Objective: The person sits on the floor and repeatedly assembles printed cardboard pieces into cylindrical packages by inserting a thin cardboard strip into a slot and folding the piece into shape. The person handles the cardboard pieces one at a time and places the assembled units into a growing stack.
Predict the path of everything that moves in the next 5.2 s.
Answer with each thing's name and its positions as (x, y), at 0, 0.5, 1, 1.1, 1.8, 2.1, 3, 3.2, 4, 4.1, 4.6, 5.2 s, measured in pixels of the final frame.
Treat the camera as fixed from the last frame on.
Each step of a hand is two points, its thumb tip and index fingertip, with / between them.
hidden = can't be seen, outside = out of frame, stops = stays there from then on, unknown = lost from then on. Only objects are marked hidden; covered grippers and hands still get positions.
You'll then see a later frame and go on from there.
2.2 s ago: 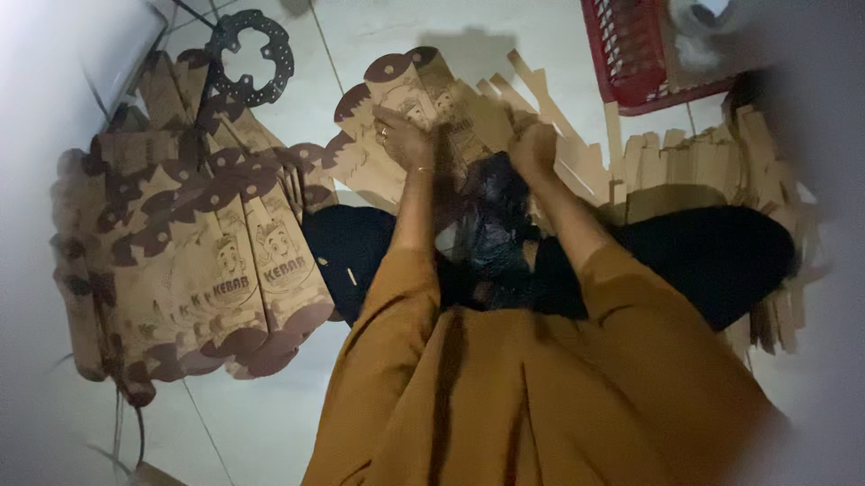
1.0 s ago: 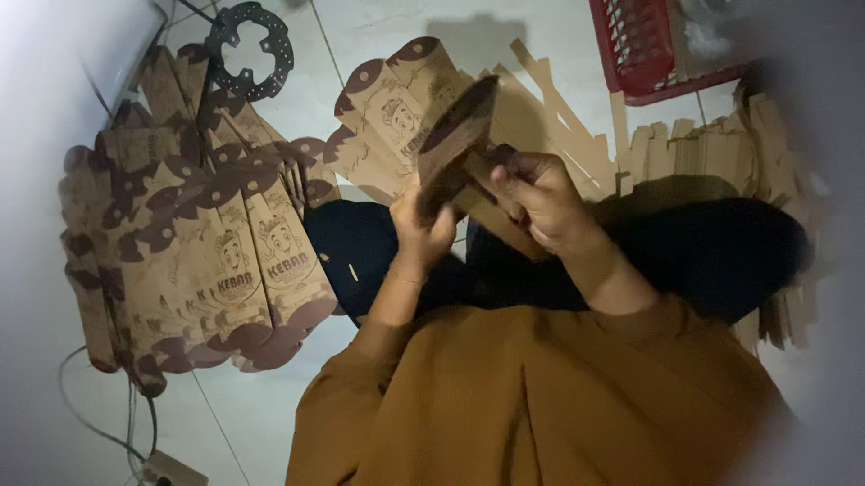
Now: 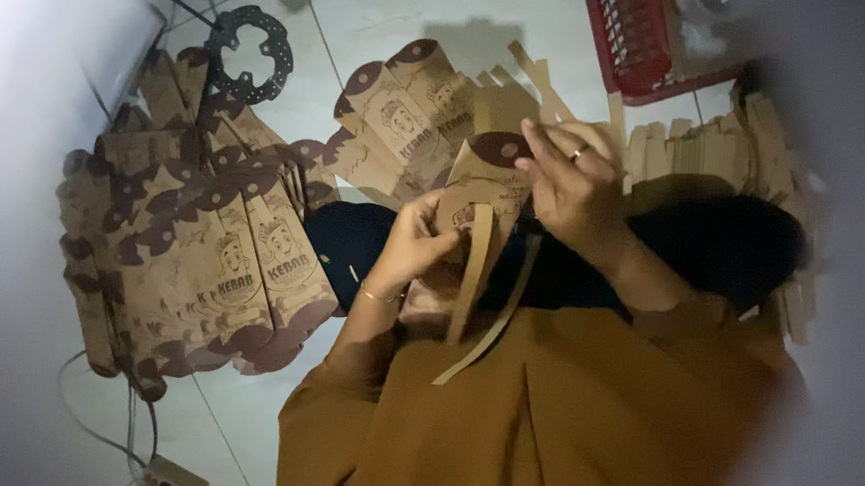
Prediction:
printed kebab cardboard sleeve: (470, 223) (482, 226) (471, 195) (484, 207) (507, 212) (513, 191) (241, 262) stops
printed kebab cardboard sleeve: (400, 128) (400, 128) (400, 128) (400, 128) (400, 128) (400, 128) (398, 127) (398, 132) (477, 174) (484, 190) (478, 219) (490, 216)
thin cardboard strip: (476, 250) (462, 186) (509, 194) (521, 113) (486, 139) (509, 170) hidden hidden hidden hidden hidden hidden
thin cardboard strip: (500, 321) (500, 321) (500, 321) (500, 321) (500, 321) (500, 321) (451, 346) (478, 221) (480, 178) (483, 199) (485, 230) (454, 170)
left hand: (458, 233)/(470, 202) (450, 251)/(456, 193) (463, 242)/(425, 141) (472, 246)/(466, 161) (481, 173)/(468, 185) (497, 190)/(498, 183) (417, 121)/(349, 127) (390, 133)/(356, 125) (462, 221)/(459, 193) (465, 226)/(464, 199) (469, 239)/(480, 215) (470, 262)/(476, 194)
right hand: (531, 164)/(538, 134) (538, 227)/(538, 227) (525, 193)/(536, 190) (525, 177)/(547, 155) (526, 171)/(525, 190) (554, 148)/(547, 170) (475, 334)/(472, 331) (496, 233)/(490, 233) (513, 193)/(509, 202) (523, 183)/(521, 201) (537, 162)/(546, 129) (548, 221)/(562, 221)

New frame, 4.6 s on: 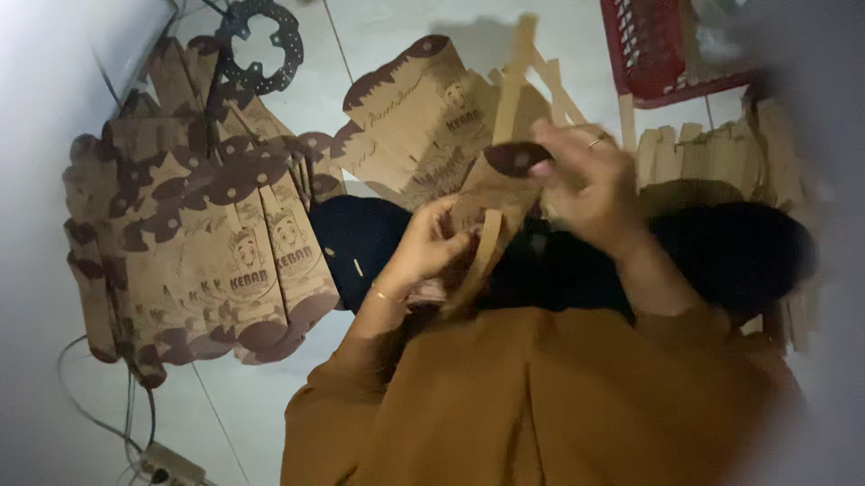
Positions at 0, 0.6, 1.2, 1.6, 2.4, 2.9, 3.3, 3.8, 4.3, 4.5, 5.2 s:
printed kebab cardboard sleeve: (482, 219) (494, 216) (492, 222) (504, 225) (386, 188) (253, 253) stops
printed kebab cardboard sleeve: (457, 105) (457, 105) (457, 105) (457, 105) (457, 105) (457, 105) (447, 91) (460, 128) (497, 184) (502, 207) (490, 212)
thin cardboard strip: (489, 229) (459, 169) (520, 85) (502, 111) hidden hidden hidden hidden hidden hidden hidden
thin cardboard strip: hidden hidden hidden hidden hidden hidden (530, 95) (497, 149) (489, 175) (503, 227) (476, 227)
left hand: (472, 237)/(483, 213) (473, 261)/(479, 192) (470, 246)/(483, 172) (497, 179)/(496, 176) (359, 178)/(359, 182) (407, 141)/(374, 137) (432, 102)/(396, 78) (449, 174)/(422, 138) (461, 227)/(466, 183) (473, 230)/(468, 182) (463, 238)/(480, 187)
right hand: (543, 160)/(552, 126) (553, 219)/(567, 220) (542, 166)/(560, 143) (537, 160)/(547, 191) (453, 248)/(456, 243) (516, 117)/(519, 114) (536, 104)/(534, 108) (511, 150)/(507, 153) (518, 187)/(513, 180) (546, 172)/(540, 165) (537, 181)/(538, 179)

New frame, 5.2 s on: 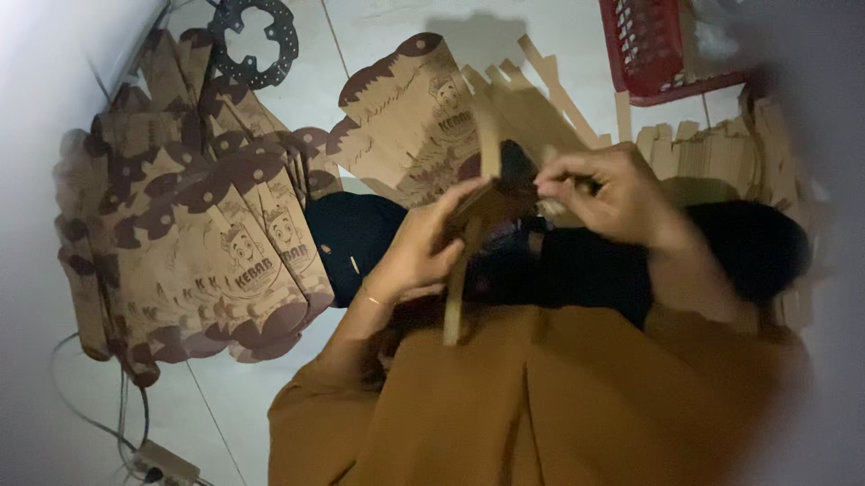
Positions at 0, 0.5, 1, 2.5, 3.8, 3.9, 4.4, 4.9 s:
printed kebab cardboard sleeve: (484, 216) (482, 199) (493, 208) (519, 215) (482, 192) (472, 187) (215, 248) (188, 271)
thin cardboard strip: (473, 229) (502, 208) (555, 110) (512, 156) hidden hidden hidden hidden
left hand: (460, 241)/(477, 190) (469, 248)/(463, 174) (474, 237)/(491, 172) (509, 171)/(503, 164) (466, 169)/(462, 163) (445, 159)/(440, 158) (213, 199)/(197, 194) (461, 94)/(393, 82)
right hand: (534, 185)/(535, 182) (568, 169)/(570, 165) (535, 159)/(541, 144) (537, 159)/(542, 160) (493, 206)/(495, 186) (485, 211)/(488, 205) (490, 181)/(497, 181) (517, 124)/(520, 119)

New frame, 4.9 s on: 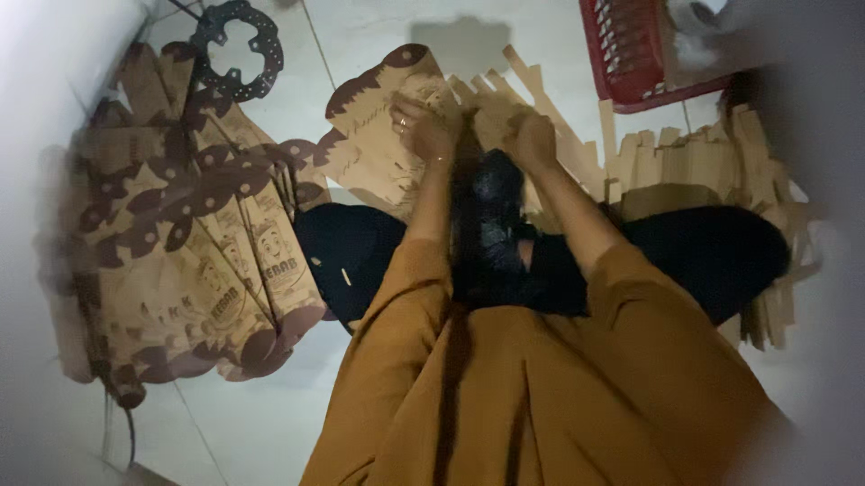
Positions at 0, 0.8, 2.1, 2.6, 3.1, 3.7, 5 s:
printed kebab cardboard sleeve: (434, 112) (457, 158) (479, 230) (468, 209) (509, 221) (519, 231) (239, 268)
printed kebab cardboard sleeve: hidden (438, 107) (438, 107) (438, 107) (438, 107) (438, 107) (417, 112)
thin cardboard strip: (514, 119) (483, 167) (480, 241) (505, 210) (531, 101) (480, 153) hidden
left hand: (455, 104)/(387, 91) (449, 201)/(425, 157) (457, 255)/(473, 201) (472, 257)/(449, 170) (482, 235)/(485, 181) (480, 174)/(479, 173) (427, 118)/(378, 104)
right hand: (510, 133)/(512, 127) (490, 173)/(487, 189) (531, 206)/(535, 201) (574, 179)/(574, 162) (518, 172)/(525, 185) (531, 180)/(532, 199) (510, 138)/(512, 137)

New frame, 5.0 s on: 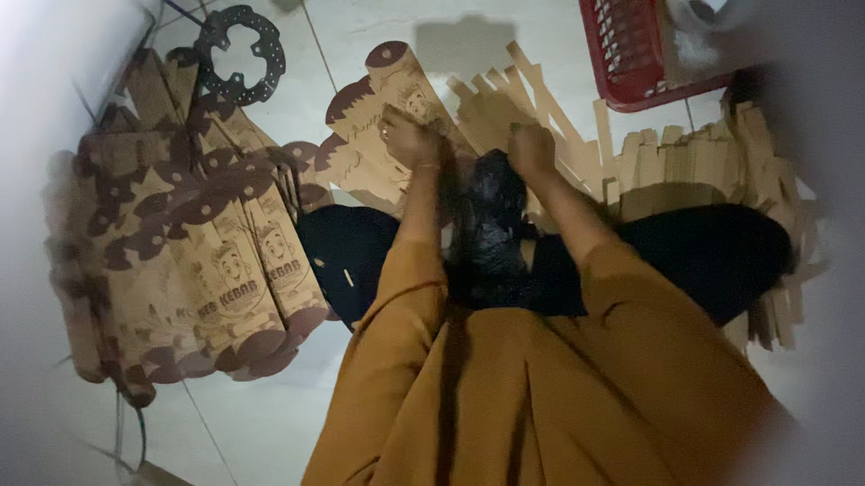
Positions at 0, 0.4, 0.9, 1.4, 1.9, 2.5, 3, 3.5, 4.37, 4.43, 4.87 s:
printed kebab cardboard sleeve: (418, 111) (423, 103) (427, 107) (429, 126) (464, 207) (481, 249) (500, 239) (498, 236) (512, 241) (512, 240) (393, 202)
thin cardboard strip: hidden (520, 125) (541, 133) (489, 162) (483, 225) (484, 256) (505, 218) (534, 88) (499, 158) (505, 169) hidden
left hand: (429, 116)/(380, 103) (429, 117)/(364, 103) (424, 117)/(409, 98) (419, 138)/(410, 125) (463, 226)/(459, 186) (476, 241)/(485, 194) (475, 275)/(473, 189) (479, 257)/(486, 175) (499, 185)/(491, 179) (507, 196)/(502, 190) (365, 190)/(356, 179)
right hand: (514, 133)/(515, 132) (512, 136)/(517, 136) (535, 109)/(541, 116) (502, 162)/(499, 169) (527, 179)/(517, 183) (526, 172)/(537, 157) (569, 211)/(574, 216) (557, 181)/(569, 159) (534, 184)/(539, 200) (548, 177)/(552, 199) (456, 249)/(463, 246)

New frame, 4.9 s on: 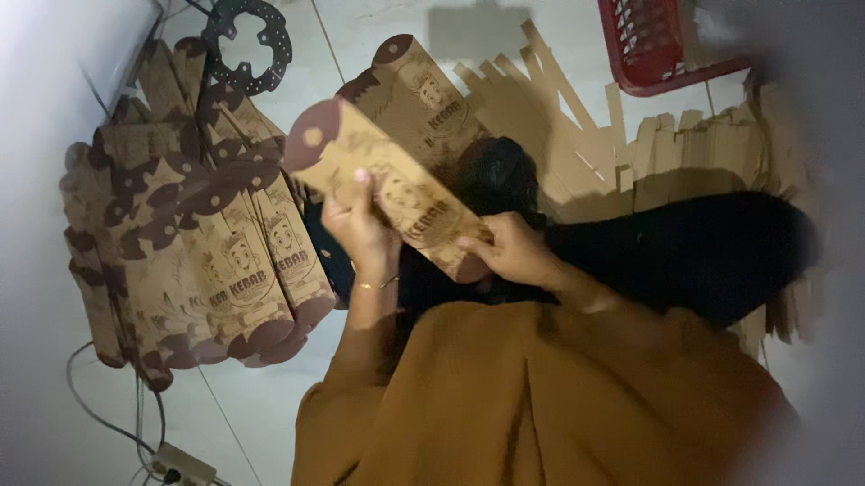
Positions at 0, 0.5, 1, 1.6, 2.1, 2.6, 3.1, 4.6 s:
printed kebab cardboard sleeve: (392, 192) (234, 282) stops
printed kebab cardboard sleeve: (437, 103) (437, 103) (426, 86) (455, 147) (505, 232) (475, 234) (490, 223) (521, 203)
thin cardboard strip: hidden hidden (548, 124) (497, 160) (517, 248) (498, 241) (521, 259) (519, 174)
left hand: (364, 182)/(356, 171) (388, 160)/(362, 176) (446, 119)/(388, 97) (456, 193)/(441, 154) (473, 241)/(472, 186) (475, 229)/(478, 176) (478, 269)/(483, 197) (511, 193)/(508, 189)
right hand: (456, 239)/(463, 236) (493, 125)/(508, 122) (540, 104)/(545, 99) (501, 155)/(497, 165) (550, 156)/(539, 158) (532, 157)/(543, 149) (558, 203)/(582, 204) (567, 146)/(564, 176)

